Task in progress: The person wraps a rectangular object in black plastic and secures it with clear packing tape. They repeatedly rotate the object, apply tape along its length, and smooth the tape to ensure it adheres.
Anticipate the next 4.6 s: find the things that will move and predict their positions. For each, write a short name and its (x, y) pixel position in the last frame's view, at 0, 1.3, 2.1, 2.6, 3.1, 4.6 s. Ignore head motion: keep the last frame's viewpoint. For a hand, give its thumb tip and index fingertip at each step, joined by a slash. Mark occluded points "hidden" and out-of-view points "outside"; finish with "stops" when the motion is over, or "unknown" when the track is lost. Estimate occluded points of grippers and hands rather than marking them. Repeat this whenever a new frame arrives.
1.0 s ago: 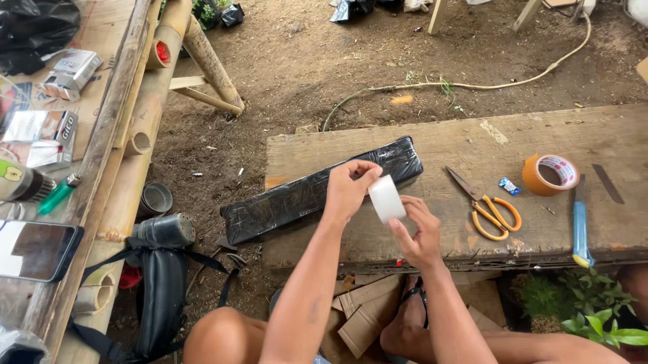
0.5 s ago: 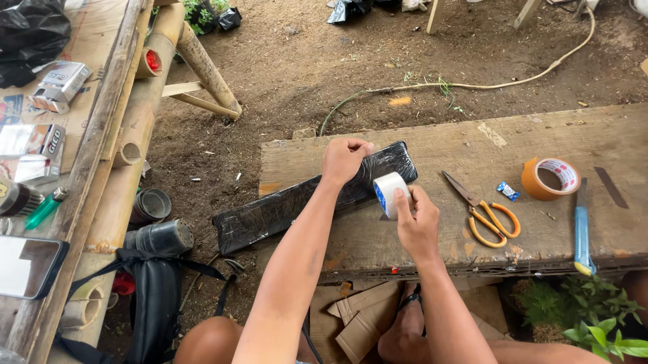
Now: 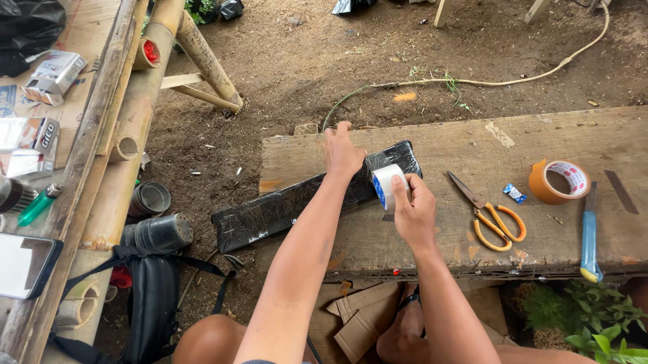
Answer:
long package wrapped in black plastic: (313, 196) (314, 199) (316, 201) (306, 223) (298, 210) (298, 209)
clear packing tape roll: (390, 187) (397, 205) (394, 214) (384, 221) (357, 163) (372, 217)
left hand: (367, 148)/(354, 121) (362, 211)/(383, 153) (348, 219)/(361, 151) (328, 231)/(338, 166) (343, 210)/(335, 162) (394, 165)/(366, 130)
right hand: (397, 175)/(395, 187) (409, 200)/(404, 212) (407, 209)/(405, 220) (396, 209)/(389, 224) (368, 158)/(362, 170) (382, 210)/(383, 222)

